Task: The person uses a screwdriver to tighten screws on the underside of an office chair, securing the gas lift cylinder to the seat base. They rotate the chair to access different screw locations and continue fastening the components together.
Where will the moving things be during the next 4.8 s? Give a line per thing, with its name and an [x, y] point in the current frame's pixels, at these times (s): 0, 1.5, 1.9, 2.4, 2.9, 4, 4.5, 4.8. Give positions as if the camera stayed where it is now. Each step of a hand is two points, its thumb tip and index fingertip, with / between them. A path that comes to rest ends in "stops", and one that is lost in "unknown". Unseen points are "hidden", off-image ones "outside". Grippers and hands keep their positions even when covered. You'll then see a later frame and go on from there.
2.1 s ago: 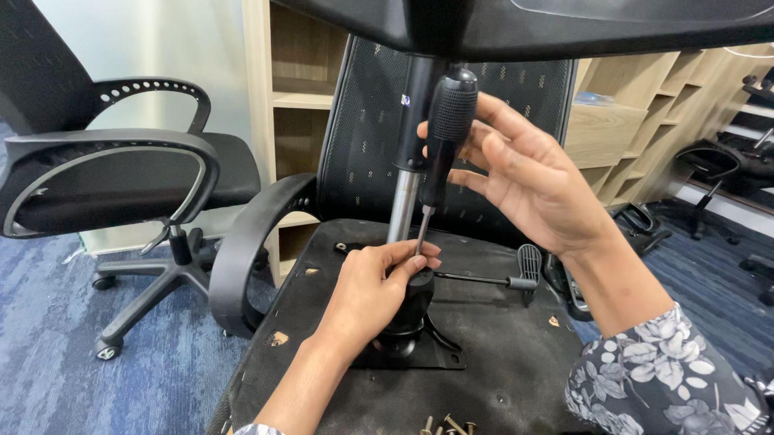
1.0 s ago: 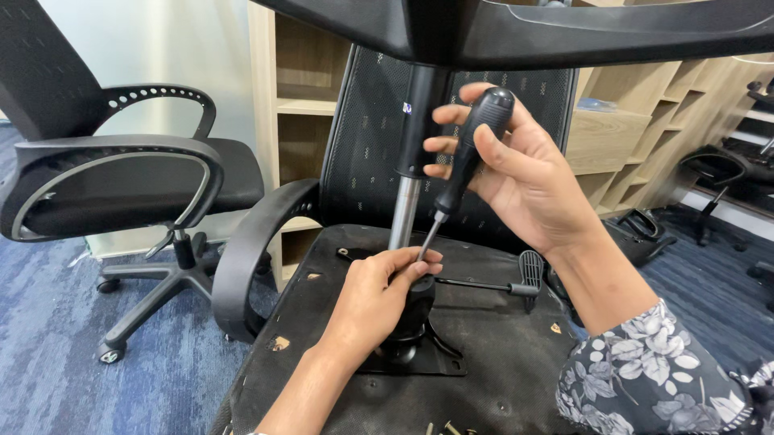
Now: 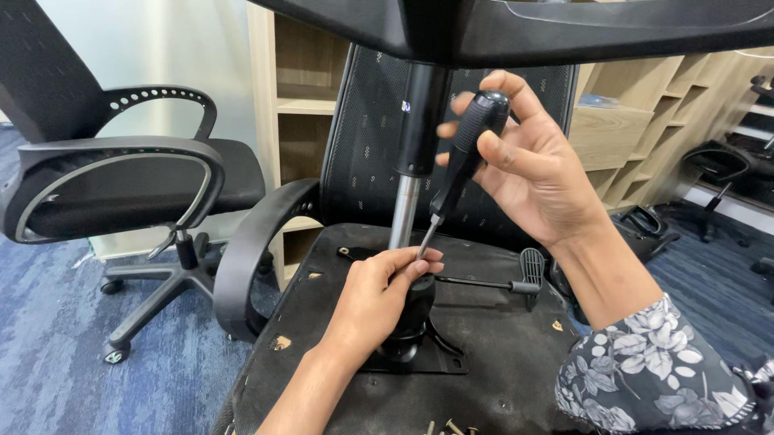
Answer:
black-handled screwdriver: [464, 161] [482, 162] [484, 164] [482, 168] [475, 166] [474, 160] [456, 154] [466, 161]
right hand: [481, 137]/[480, 75] [507, 123]/[495, 74] [493, 138]/[502, 90] [489, 146]/[490, 98] [493, 149]/[487, 80] [517, 140]/[490, 77] [495, 148]/[487, 75] [468, 151]/[474, 80]

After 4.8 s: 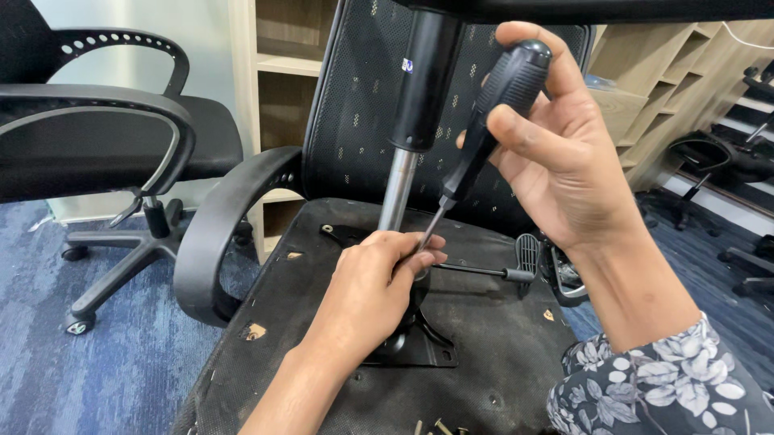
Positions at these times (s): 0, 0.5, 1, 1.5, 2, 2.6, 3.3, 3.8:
black-handled screwdriver: [486, 133] [495, 138] [484, 136] [487, 133] [489, 134] [487, 135] [499, 145] [514, 152]
right hand: [494, 119]/[505, 30] [516, 112]/[509, 22] [514, 124]/[517, 46] [513, 123]/[531, 34] [528, 127]/[540, 49] [535, 131]/[526, 40] [505, 111]/[519, 72] [523, 110]/[539, 73]

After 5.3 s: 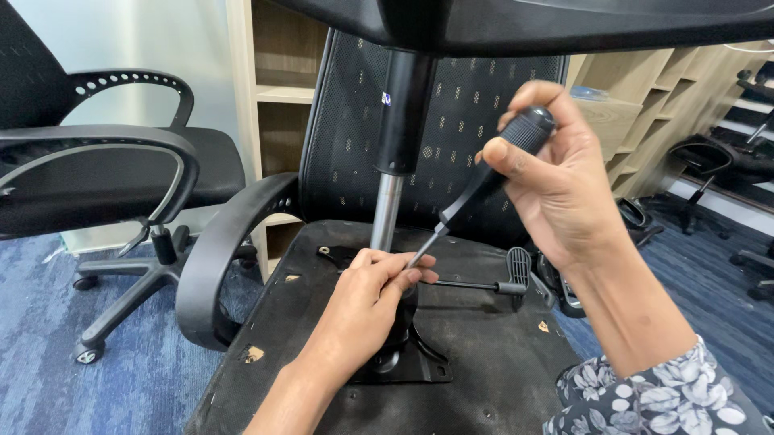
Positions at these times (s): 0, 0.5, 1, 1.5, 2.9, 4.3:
right hand: [488, 143]/[514, 105] [496, 145]/[517, 92] [480, 146]/[505, 83] [478, 148]/[502, 83] [545, 160]/[522, 92] [513, 160]/[502, 94]

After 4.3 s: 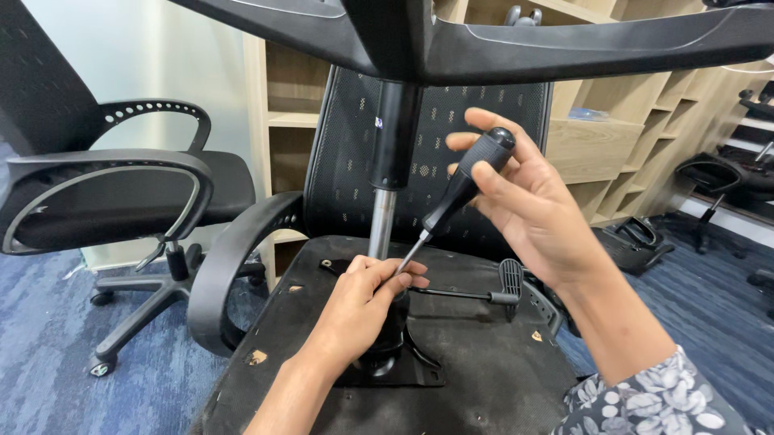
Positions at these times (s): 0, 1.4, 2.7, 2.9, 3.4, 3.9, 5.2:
left hand: [408, 276]/[421, 272] [408, 280]/[418, 278] [404, 277]/[418, 280] [401, 274]/[417, 282] [403, 275]/[416, 284] [405, 275]/[417, 282] [401, 267]/[410, 286]
right hand: [479, 173]/[472, 118] [476, 170]/[483, 143] [467, 164]/[489, 139] [483, 183]/[480, 131] [492, 187]/[490, 135] [489, 185]/[488, 135] [490, 180]/[484, 123]

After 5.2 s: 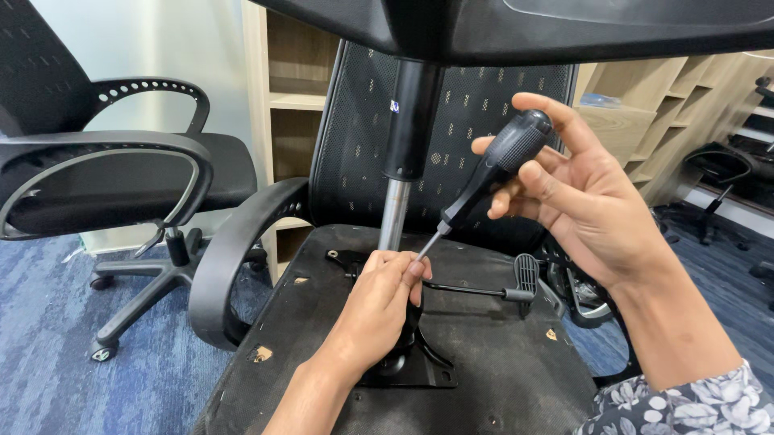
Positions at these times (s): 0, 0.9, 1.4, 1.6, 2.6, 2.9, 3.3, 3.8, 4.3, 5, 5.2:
black-handled screwdriver: [492, 173] [496, 181] [501, 181] [500, 181] [503, 188] [505, 190] [500, 188] [493, 186] [497, 189] [494, 184] [503, 192]
right hand: [527, 169]/[519, 104] [545, 174]/[519, 114] [539, 175]/[515, 127] [514, 161]/[507, 153] [535, 187]/[508, 129] [509, 169]/[513, 159] [494, 163]/[504, 128] [509, 162]/[516, 126] [502, 173]/[510, 136] [544, 174]/[529, 122] [513, 172]/[523, 146]

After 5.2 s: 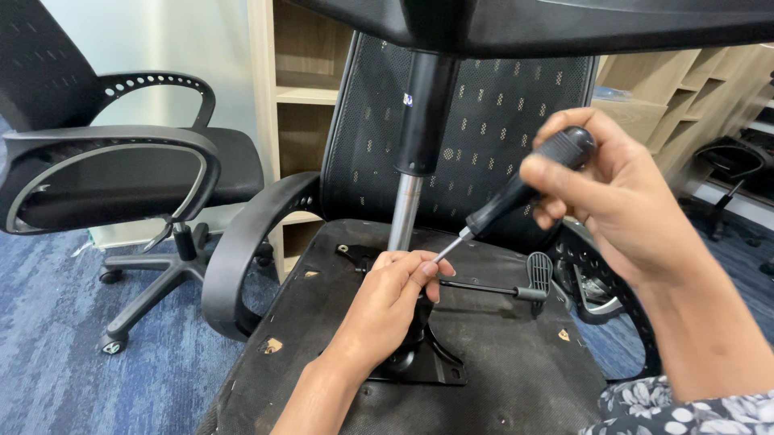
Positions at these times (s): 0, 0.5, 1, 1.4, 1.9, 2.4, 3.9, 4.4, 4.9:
black-handled screwdriver: [522, 186] [525, 184] [524, 181] [520, 180] [523, 181] [516, 176] [503, 165] [518, 177] [531, 180]
right hand: [534, 166]/[543, 139] [537, 176]/[535, 122] [549, 181]/[537, 114] [535, 167]/[520, 120] [539, 191]/[518, 127] [538, 188]/[517, 131] [544, 177]/[531, 101] [565, 164]/[541, 116] [551, 164]/[528, 137]

